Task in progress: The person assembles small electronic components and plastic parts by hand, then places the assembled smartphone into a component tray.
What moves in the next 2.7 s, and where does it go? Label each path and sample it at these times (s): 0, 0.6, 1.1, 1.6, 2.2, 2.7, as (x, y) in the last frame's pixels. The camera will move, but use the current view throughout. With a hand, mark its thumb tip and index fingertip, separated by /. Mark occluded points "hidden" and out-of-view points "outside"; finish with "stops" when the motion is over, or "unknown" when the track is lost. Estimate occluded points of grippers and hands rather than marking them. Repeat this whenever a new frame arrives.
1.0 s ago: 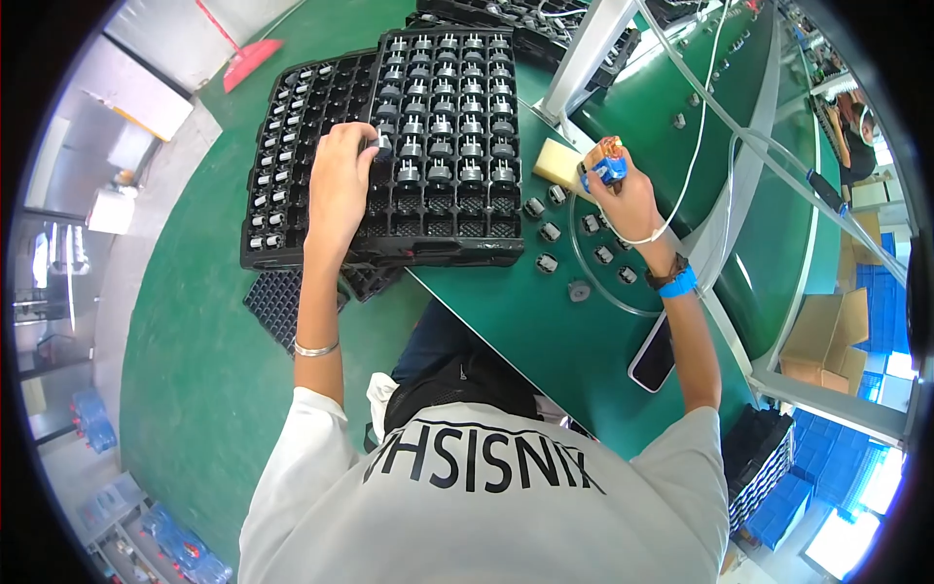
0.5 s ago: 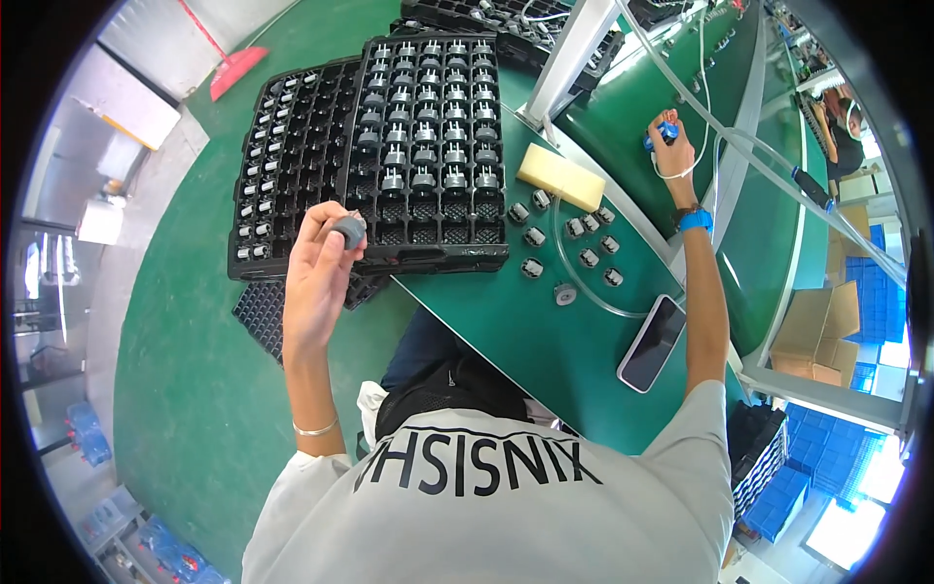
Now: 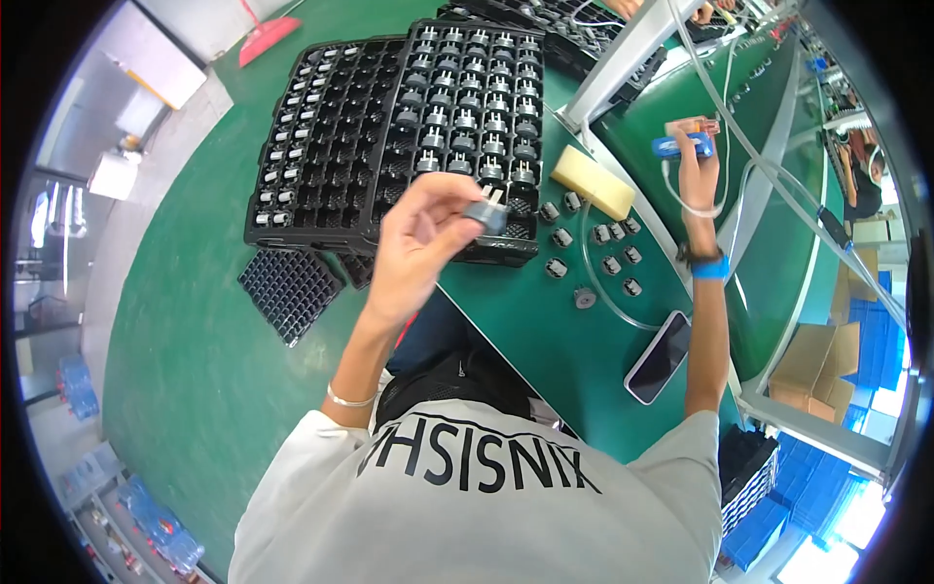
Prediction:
blue and tan handheld socket tool: (686, 142) (605, 229) (618, 172) (620, 175) (698, 154) (605, 216)
gray plug adapter: (487, 215) (560, 262) hidden hidden hidden (687, 148)
gray plug adapter: (407, 118) (407, 118) (401, 117) (410, 96) (463, 194) (573, 252)
left hand: (481, 225)/(477, 192) (553, 284)/(556, 244) (398, 123)/(403, 110) (394, 103)/(395, 92) (448, 197)/(454, 176) (550, 270)/(556, 239)
right hand: (679, 136)/(681, 128) (606, 227)/(569, 202) (610, 180)/(620, 157) (605, 179)/(618, 158) (691, 147)/(705, 143) (627, 193)/(582, 182)

